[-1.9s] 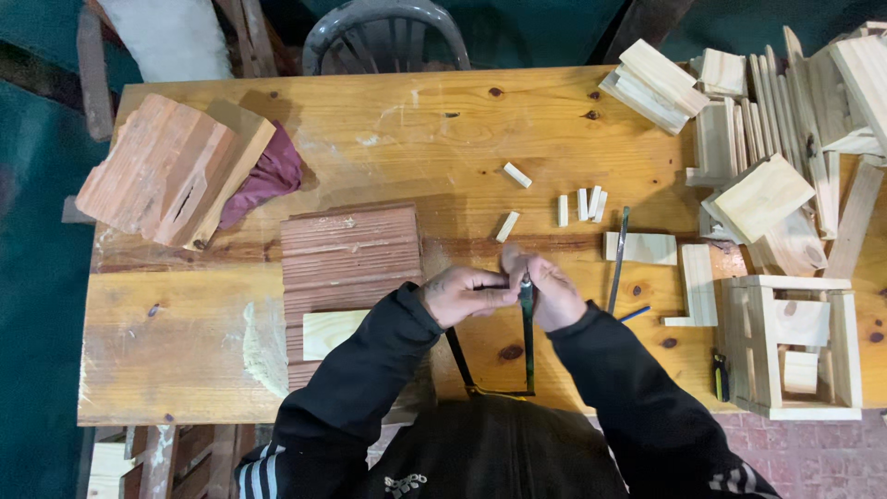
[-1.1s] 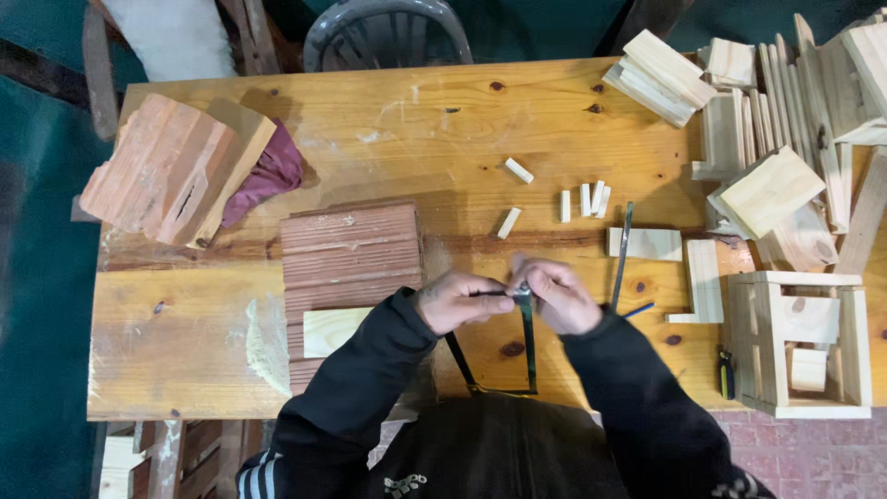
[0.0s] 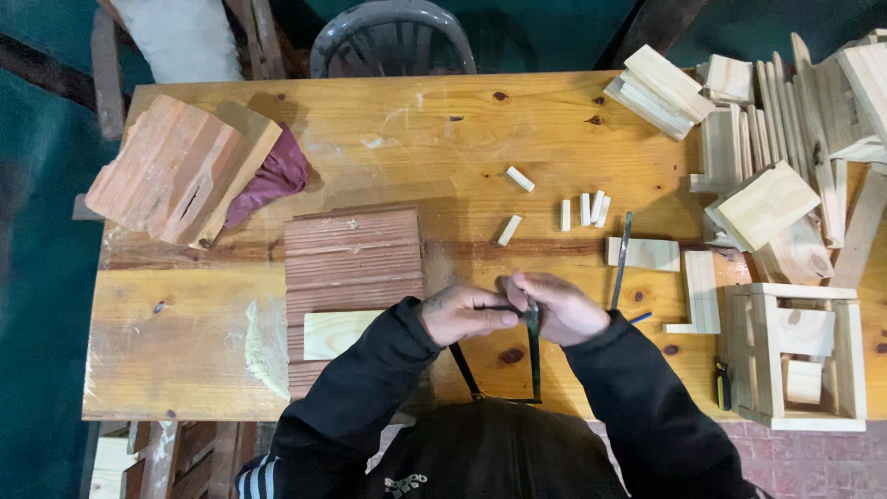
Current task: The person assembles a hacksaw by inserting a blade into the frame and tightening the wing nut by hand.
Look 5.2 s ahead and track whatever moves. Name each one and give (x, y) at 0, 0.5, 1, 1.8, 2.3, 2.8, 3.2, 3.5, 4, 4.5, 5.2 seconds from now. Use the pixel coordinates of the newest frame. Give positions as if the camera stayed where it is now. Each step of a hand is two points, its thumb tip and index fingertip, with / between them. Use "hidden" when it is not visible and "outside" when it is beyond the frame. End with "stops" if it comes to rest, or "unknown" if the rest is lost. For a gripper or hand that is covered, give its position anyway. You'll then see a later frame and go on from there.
black hacksaw frame with yellow handle: (459, 358) (457, 355) (456, 347) (453, 346) (456, 352) (450, 350) stops
green hacksaw blade: (535, 353) (531, 351) (528, 342) (526, 346) (528, 350) (522, 345) (495, 312) (454, 255) (464, 263) (573, 275) (513, 326)
left hand: (517, 314)/(519, 318) (512, 298)/(516, 307) (505, 290)/(515, 293) (495, 287)/(506, 283) (497, 284)/(506, 280) (495, 285)/(507, 278) (496, 284)/(506, 276) (495, 281)/(506, 275) (488, 276)/(497, 271) (483, 272)/(483, 259) (482, 270)/(488, 263)
right hand: (514, 268)/(522, 299) (512, 281)/(510, 263) (509, 274)/(505, 268) (514, 304)/(523, 287) (520, 298)/(529, 284) (501, 279)/(504, 265) (520, 275)/(509, 270) (469, 322)/(480, 298) (500, 305)/(511, 300) (585, 337)/(553, 343) (545, 386)/(532, 383)

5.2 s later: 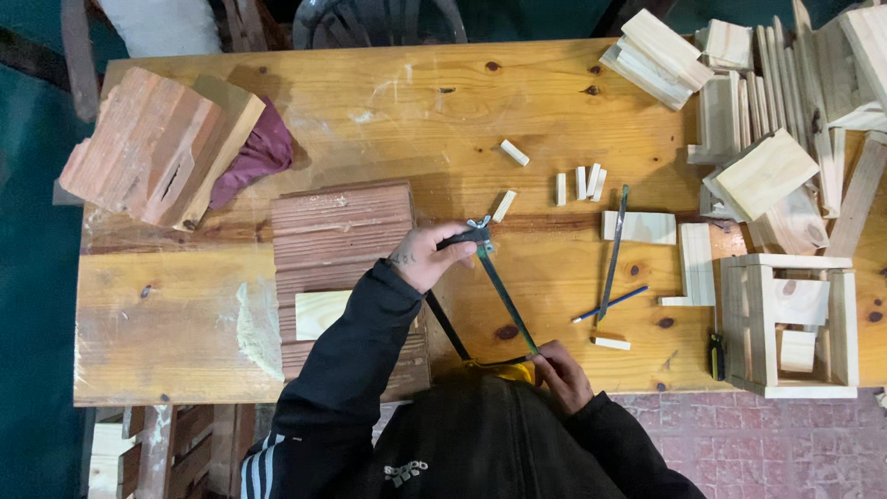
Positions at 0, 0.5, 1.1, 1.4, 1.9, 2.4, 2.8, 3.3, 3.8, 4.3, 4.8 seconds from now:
green hacksaw blade: (507, 301) (513, 300) (515, 298) (509, 303) (507, 306) (514, 301) (508, 305) (508, 304) (510, 311) (515, 316) (488, 318)
left hand: (475, 246)/(481, 239) (475, 245)/(481, 239) (499, 256)/(493, 233) (490, 253)/(483, 231) (496, 255)/(489, 232) (493, 253)/(486, 235) (496, 254)/(494, 241) (497, 259)/(497, 235) (497, 261)/(494, 246) (503, 260)/(485, 262) (502, 256)/(492, 261)
right hand: (540, 362)/(527, 360) (542, 363)/(533, 360) (532, 342)/(532, 342) (534, 354)/(527, 353) (521, 362)/(531, 354) (534, 346)/(532, 340) (524, 366)/(518, 362) (527, 355)/(520, 355) (529, 370)/(524, 364) stops

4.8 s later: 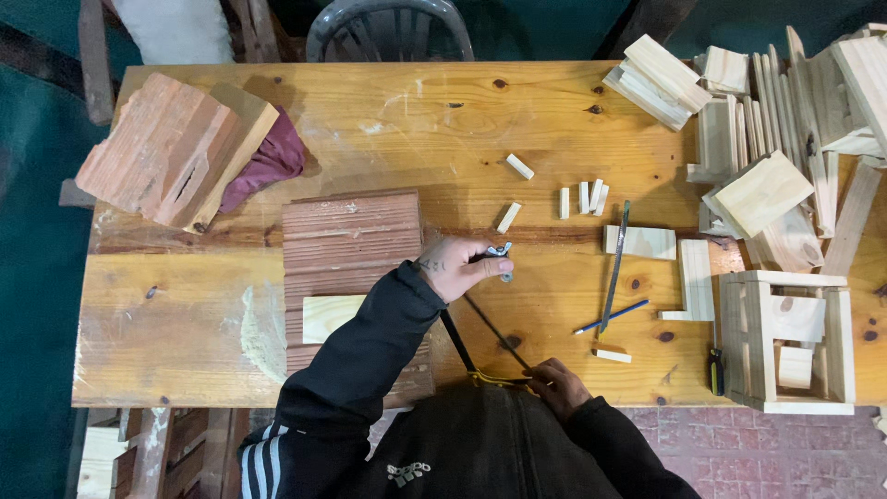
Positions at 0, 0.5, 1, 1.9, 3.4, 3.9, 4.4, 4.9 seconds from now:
green hacksaw blade: (492, 327) (528, 329) (517, 319) (518, 321) (519, 317) (511, 320) (513, 321) (528, 324)
left hand: (509, 265)/(498, 270) (500, 256)/(499, 250) (489, 244)/(492, 255) (484, 241)/(473, 257) (494, 266)/(494, 255) (497, 268)/(496, 255) (500, 271)/(502, 247) (528, 273)/(526, 244)
right hand: (530, 381)/(525, 374) (583, 398)/(565, 397) (566, 395)/(550, 396) (566, 400)/(555, 412) (549, 372)/(539, 362) (533, 382)/(529, 376) stops

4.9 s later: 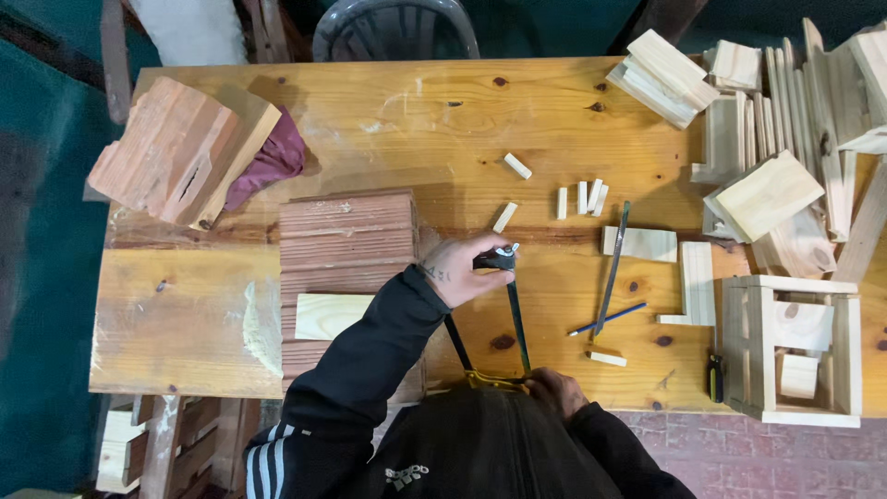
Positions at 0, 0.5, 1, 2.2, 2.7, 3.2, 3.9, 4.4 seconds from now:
black hacksaw frame with yellow handle: (456, 340) (458, 338) (455, 337) (449, 337) (449, 342) (449, 347) (442, 345) (453, 360)
left hand: (511, 275)/(511, 246) (502, 233)/(492, 246) (503, 249)/(517, 251) (489, 249)/(502, 260) (499, 265)/(501, 259) (509, 265)/(500, 263) (477, 256)/(492, 259) (485, 243)/(466, 239)

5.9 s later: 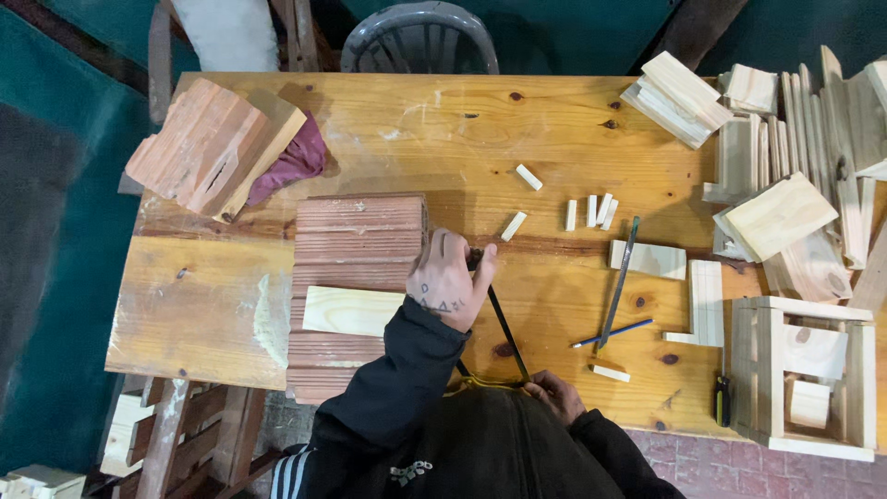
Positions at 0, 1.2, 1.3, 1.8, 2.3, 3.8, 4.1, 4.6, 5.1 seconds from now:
black hacksaw frame with yellow handle: (460, 366) (455, 348) (455, 349) (458, 361) (464, 375) (445, 353) (439, 344) (439, 334) (457, 358)
left hand: (490, 246)/(463, 259) (481, 248)/(490, 235) (496, 249)/(489, 240) (497, 237)/(460, 256) (483, 245)/(477, 256) (491, 247)/(494, 250) (494, 253)/(504, 257) (498, 258)/(517, 260) (536, 255)/(495, 251)
right hand: (529, 386)/(530, 388) (526, 379)/(530, 377) (526, 380)/(529, 378) (525, 383)/(531, 380) (525, 381)/(531, 382) (494, 273)/(483, 294) (498, 279)/(484, 298) (505, 280)/(491, 296) (513, 278)/(506, 298)

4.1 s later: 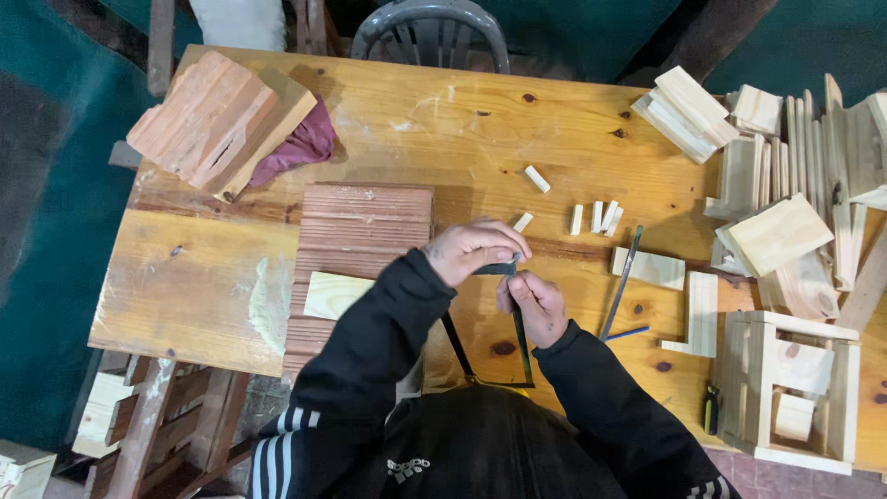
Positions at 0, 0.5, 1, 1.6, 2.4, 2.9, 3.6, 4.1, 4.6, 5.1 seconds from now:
black hacksaw frame with yellow handle: (453, 340) (453, 329) (469, 355) (468, 346) (466, 329) (460, 331) (471, 355) (471, 360) (470, 356) (465, 327)
left hand: (517, 252)/(526, 256) (520, 257)/(538, 260) (558, 257)/(516, 251) (542, 249)/(522, 253) (537, 250)/(551, 247) (530, 262)/(534, 256) (554, 254)/(516, 262) (540, 253)/(515, 249) (542, 252)/(526, 248) (542, 262)/(549, 260)
right hand: (514, 278)/(499, 296) (521, 280)/(505, 295) (528, 279)/(518, 298) (526, 274)/(517, 296) (540, 272)/(515, 276) (535, 280)/(514, 302) (536, 279)/(519, 298) (532, 277)/(520, 298) (533, 277)/(521, 297) (544, 276)/(527, 303)

